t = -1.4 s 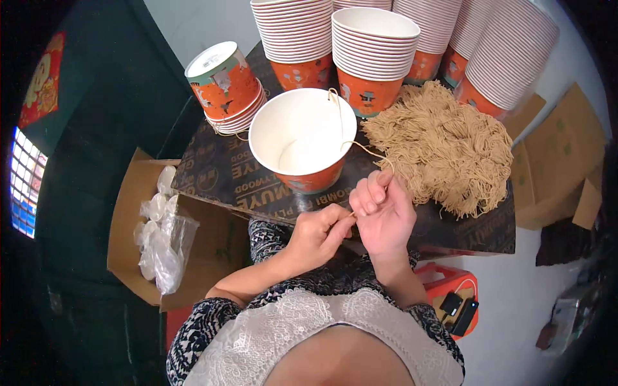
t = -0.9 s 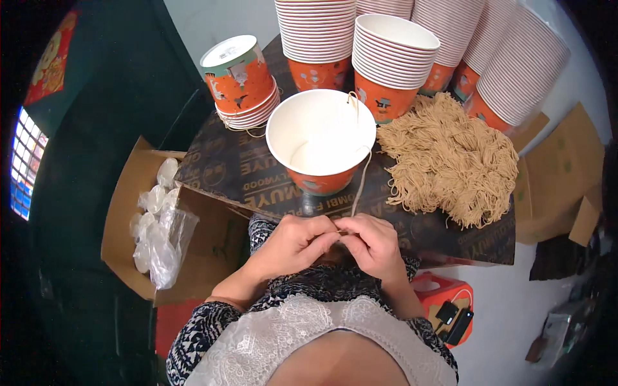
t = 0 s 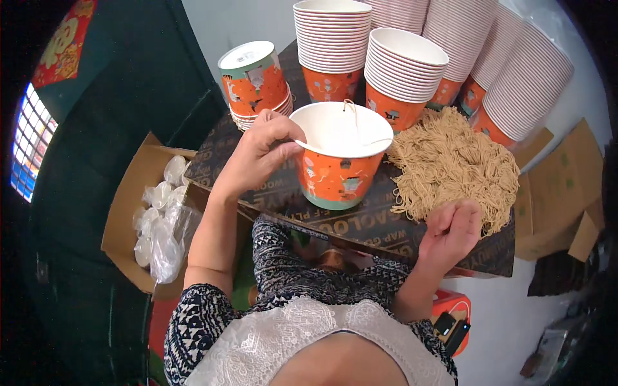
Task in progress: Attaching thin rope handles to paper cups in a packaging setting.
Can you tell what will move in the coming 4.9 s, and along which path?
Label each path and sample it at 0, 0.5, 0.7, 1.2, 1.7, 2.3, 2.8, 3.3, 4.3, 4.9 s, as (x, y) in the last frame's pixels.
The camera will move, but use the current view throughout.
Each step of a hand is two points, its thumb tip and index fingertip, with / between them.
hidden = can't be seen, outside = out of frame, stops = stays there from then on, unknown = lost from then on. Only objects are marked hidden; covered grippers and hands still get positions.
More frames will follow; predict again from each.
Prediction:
orange printed paper cup: (339, 154) (354, 174) (362, 188) (369, 197) (371, 173) (348, 160) (345, 164) (348, 164) (351, 158) (334, 154)
thin tan rope handle: (380, 141) (378, 144) (377, 145) (374, 149) (370, 118) (328, 103) (326, 110) (332, 111) hidden hidden
left hand: (300, 148)/(300, 142) (315, 142)/(313, 146) (324, 152)/(322, 153) (344, 165)/(341, 160) (348, 174)/(346, 169) (350, 219)/(350, 213) (357, 218)/(358, 212) (360, 217)/(361, 211) (146, 155)/(146, 163) (217, 133)/(215, 110)
right hand: (466, 203)/(458, 207) (459, 195)/(452, 196) (418, 182)/(423, 165) (401, 180)/(408, 163) (401, 181)/(409, 171) (376, 213)/(374, 208) (371, 217)/(372, 209) (371, 220)/(372, 213) (380, 205)/(382, 202) (365, 198)/(368, 191)

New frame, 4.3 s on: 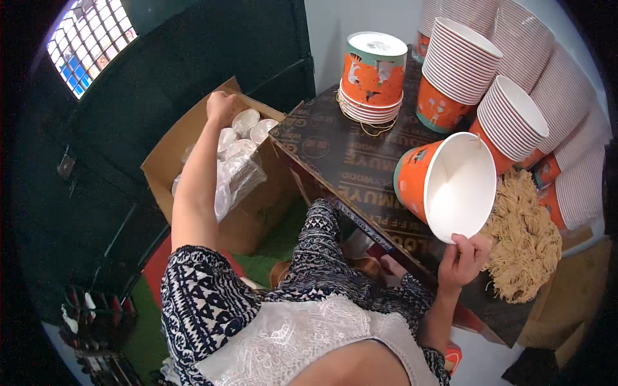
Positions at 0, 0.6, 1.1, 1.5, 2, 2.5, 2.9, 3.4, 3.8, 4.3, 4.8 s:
orange printed paper cup: (447, 186) (439, 177) (445, 182) (460, 189) stops
thin tan rope handle: hidden hidden (457, 240) (457, 240) (448, 229) (461, 237) (457, 235) (459, 231) (452, 229) stops
left hand: (230, 95)/(227, 103) (344, 108)/(353, 85) (416, 216)/(432, 211) (418, 239)/(435, 236) (410, 227)/(425, 218) (423, 218)/(436, 208) (422, 219)/(432, 215) (421, 216)/(430, 214) (421, 212)/(428, 212) (442, 204)/(462, 196) (439, 213)/(437, 209)
right hand: (452, 239)/(456, 237) (445, 228)/(452, 223) (467, 234)/(466, 224) (468, 238)/(469, 230) (424, 256)/(427, 253) (456, 245)/(462, 247) (448, 239)/(455, 238) (447, 237)/(457, 236) (440, 234)/(451, 232) (442, 228)/(453, 226) (439, 229)/(452, 223)

